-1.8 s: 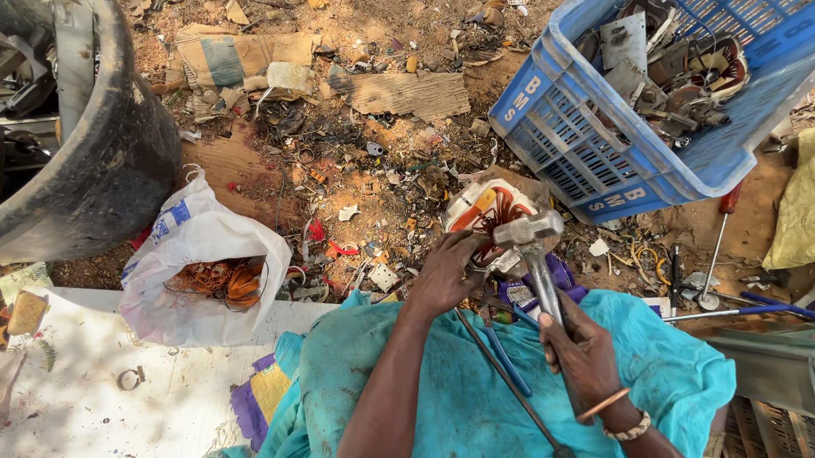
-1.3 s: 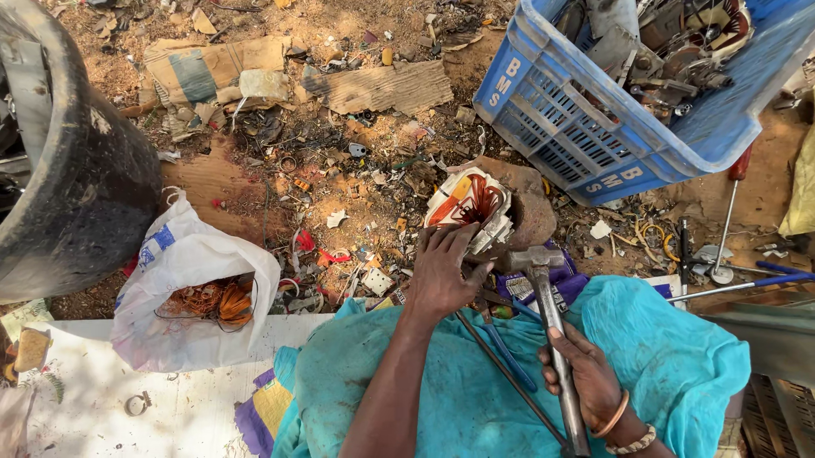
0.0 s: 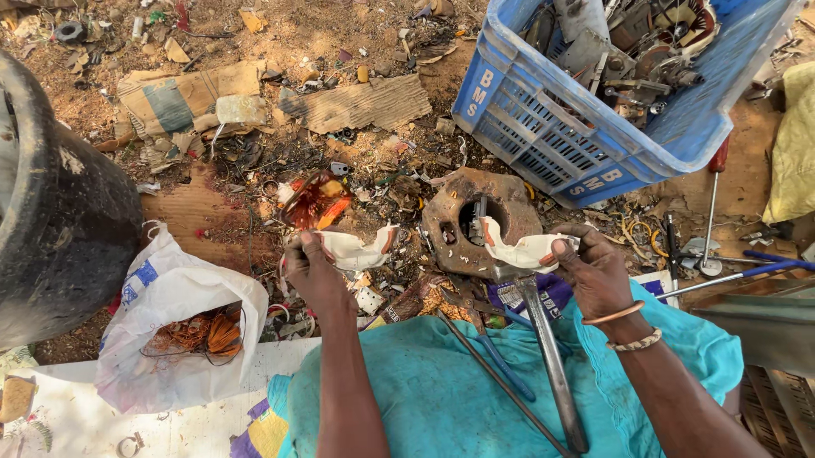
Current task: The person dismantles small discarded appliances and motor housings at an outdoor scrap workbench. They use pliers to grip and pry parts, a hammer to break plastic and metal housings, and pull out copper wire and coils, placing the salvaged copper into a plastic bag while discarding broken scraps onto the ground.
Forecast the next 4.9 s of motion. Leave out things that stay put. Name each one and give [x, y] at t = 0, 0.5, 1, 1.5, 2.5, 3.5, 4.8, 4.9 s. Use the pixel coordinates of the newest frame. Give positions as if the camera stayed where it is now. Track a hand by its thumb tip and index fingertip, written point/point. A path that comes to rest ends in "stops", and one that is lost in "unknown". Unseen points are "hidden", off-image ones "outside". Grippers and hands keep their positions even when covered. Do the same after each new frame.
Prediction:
steel hammer: [541, 331] [541, 331] [541, 331] [541, 331] [541, 331] [541, 331] [540, 275] [507, 277]
white plastic housing half with red marks: [525, 251] [492, 309] [493, 302] [531, 324] [525, 354] [536, 329] [433, 283] [431, 283]
white plastic housing half: [357, 249] [422, 295] [414, 299] stops
left hand: [298, 226]/[311, 228] [424, 252]/[426, 242] [323, 246]/[338, 251] [344, 263]/[346, 232] [525, 362]/[497, 338] [511, 361]/[511, 343] [410, 285]/[404, 265] [409, 288]/[404, 267]
right hand: [563, 243]/[559, 231] [548, 282]/[530, 271] [544, 292]/[533, 278] [571, 314]/[561, 291] [534, 371]/[541, 345] [560, 308]/[547, 286] [529, 305]/[548, 259] [506, 302]/[515, 258]

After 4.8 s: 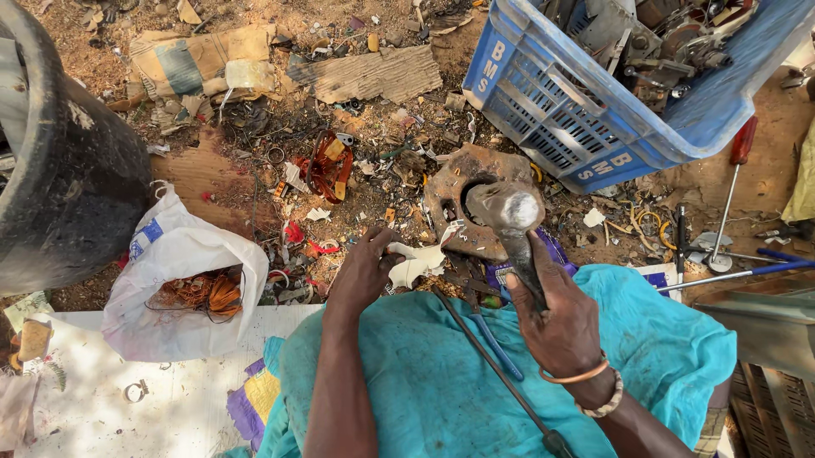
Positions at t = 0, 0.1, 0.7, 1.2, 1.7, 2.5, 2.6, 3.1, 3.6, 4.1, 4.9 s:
steel hammer: [521, 252] [491, 253] [482, 257] [469, 257] [472, 254] [523, 279] [530, 295] [502, 316] [502, 316] [502, 316] [476, 261]
white plastic housing half with red marks: [423, 257] [422, 257] [416, 252] [411, 252] [410, 252] [419, 247] [432, 252] [443, 256] [424, 240] [415, 250] [410, 255]
left hand: [400, 257]/[396, 237] [400, 260]/[396, 240] [379, 260]/[392, 245] [377, 258]/[389, 245] [376, 266]/[392, 249] [386, 261]/[401, 251] [395, 268]/[416, 258] [399, 278]/[423, 264] [385, 262]/[405, 249] [390, 254]/[394, 241] [381, 262]/[391, 254]
right hand: [510, 281]/[532, 238] [491, 278]/[503, 236] [480, 278]/[492, 239] [476, 272]/[481, 229] [477, 270]/[479, 229] [520, 272]/[534, 241] [507, 257]/[517, 227] [496, 225]/[493, 218] [529, 153]/[528, 155] [524, 237]/[543, 222] [476, 274]/[486, 237]

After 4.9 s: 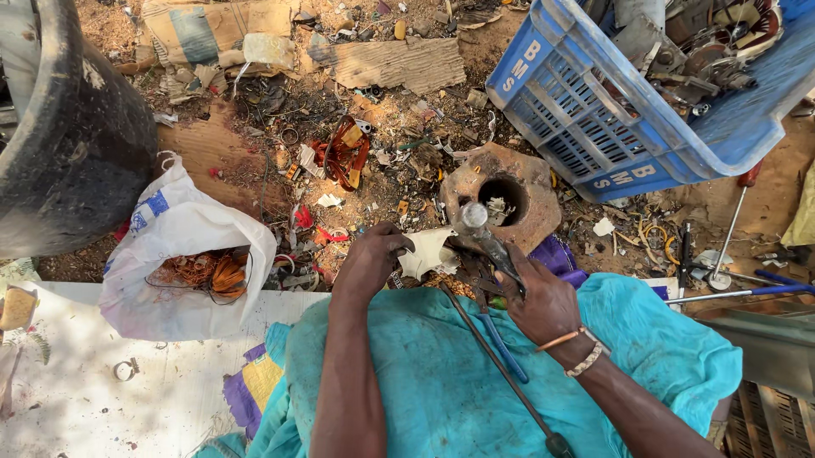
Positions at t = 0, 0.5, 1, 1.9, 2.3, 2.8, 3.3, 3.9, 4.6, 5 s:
steel hammer: [500, 258] [510, 254] [549, 295] [544, 307] [544, 307] [544, 307] [544, 307] [544, 307] [542, 299] [543, 309]
white plastic housing half with red marks: [428, 248] [428, 248] [433, 244] [536, 349] [745, 312] hidden hidden hidden hidden hidden
white plastic housing half: [414, 266] [414, 266] [414, 266] [446, 272] [444, 257] [463, 269] [511, 234] [502, 233] [426, 204] [434, 223]
left hand: [398, 252]/[409, 245] [391, 253]/[411, 246] [411, 246]/[417, 236] [449, 298]/[441, 240] [436, 262]/[431, 238] [446, 272]/[435, 239] [422, 239]/[426, 219] [472, 270]/[461, 237] [412, 218]/[390, 208] [404, 228]/[399, 218]
right hand: [499, 271]/[512, 235] [507, 273]/[519, 237] [548, 288]/[538, 280] [579, 349]/[576, 321] [809, 322]/[797, 298] [516, 315]/[542, 263] [500, 265]/[484, 253] [507, 254]/[490, 248] [508, 269]/[529, 246] [526, 288]/[525, 292]

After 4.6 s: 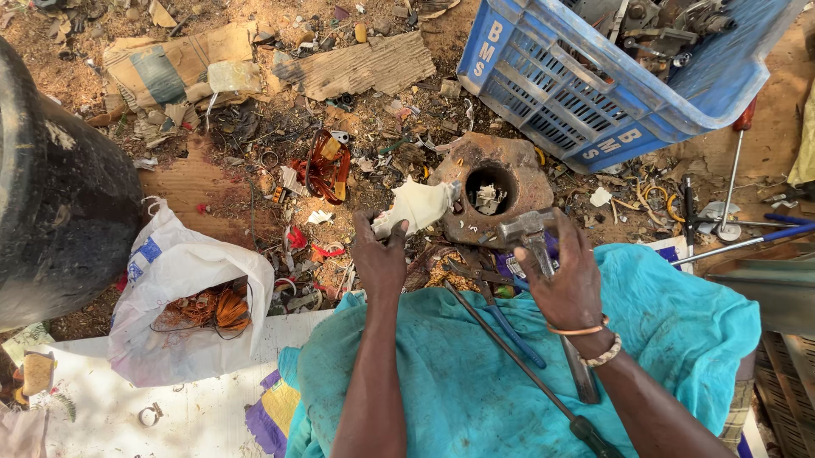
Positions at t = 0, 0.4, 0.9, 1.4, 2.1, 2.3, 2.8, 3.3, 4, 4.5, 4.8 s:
steel hammer: [548, 280] [552, 289] [559, 266] [541, 277] [537, 274] [549, 282] [496, 258] [533, 261] [525, 277] stops
white plastic housing half: [418, 206] [429, 223] [410, 212] [424, 208] [427, 213] [421, 219] [420, 214] [415, 209] [402, 196] [381, 188] [384, 183]
left hand: [407, 221]/[385, 214] [402, 232]/[395, 222] [392, 221]/[374, 220] [404, 213]/[386, 210] [409, 219]/[391, 207] [401, 225]/[386, 215] [401, 224]/[386, 217] [397, 223]/[385, 217] [389, 213]/[374, 210] [369, 209]/[357, 210] [370, 208]/[358, 207]
right hand: [509, 256]/[527, 229] [531, 271]/[531, 275] [542, 249]/[556, 233] [537, 173]/[544, 175] [531, 258]/[542, 255] [531, 274]/[535, 277] [515, 283]/[515, 238] [537, 285]/[546, 241] [474, 233]/[470, 218] [438, 268]/[439, 260] [481, 268]/[482, 271]

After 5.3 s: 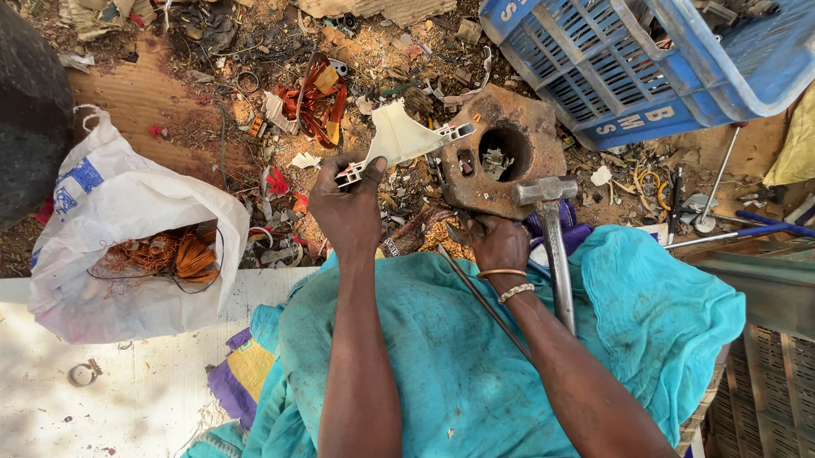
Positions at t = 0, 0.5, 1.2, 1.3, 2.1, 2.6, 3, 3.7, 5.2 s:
white plastic housing half: [401, 136] [399, 136] [367, 132] [357, 129] [395, 133] [437, 156] [438, 164] [413, 146] hidden
left hand: [382, 160]/[365, 158] [380, 157]/[365, 155] [355, 160]/[337, 159] [347, 157]/[329, 159] [371, 159]/[354, 156] [410, 173]/[398, 165] [412, 178]/[396, 170] [406, 165]/[380, 153] [339, 164]/[340, 166]
right hand: [468, 220]/[477, 218] [459, 215]/[470, 220] [414, 227]/[418, 225] [419, 228]/[423, 228] [509, 160]/[509, 112] [542, 167]/[512, 153] [532, 188]/[503, 185] [585, 197]/[557, 99] [526, 244]/[545, 230]

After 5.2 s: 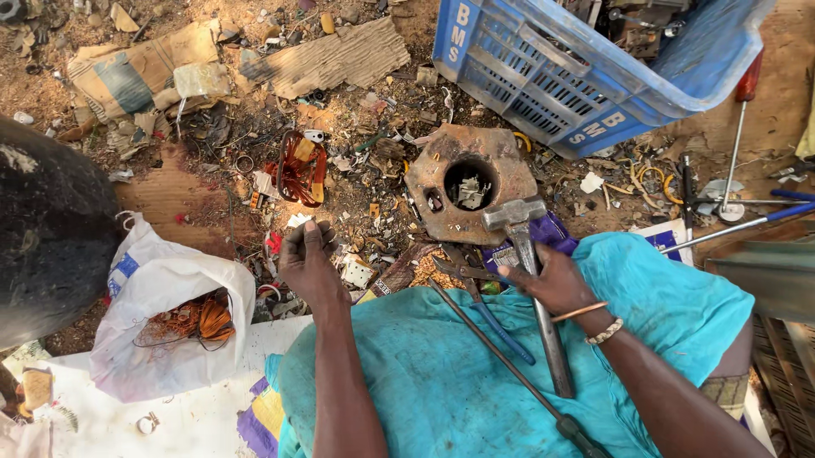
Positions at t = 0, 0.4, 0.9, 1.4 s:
left hand: [307, 223]/[311, 223] [449, 192]/[447, 180] [470, 187]/[473, 182] [478, 180]/[479, 177]
right hand: [506, 264]/[528, 247] [519, 275]/[527, 273] [511, 280]/[515, 274] [508, 280]/[517, 277]

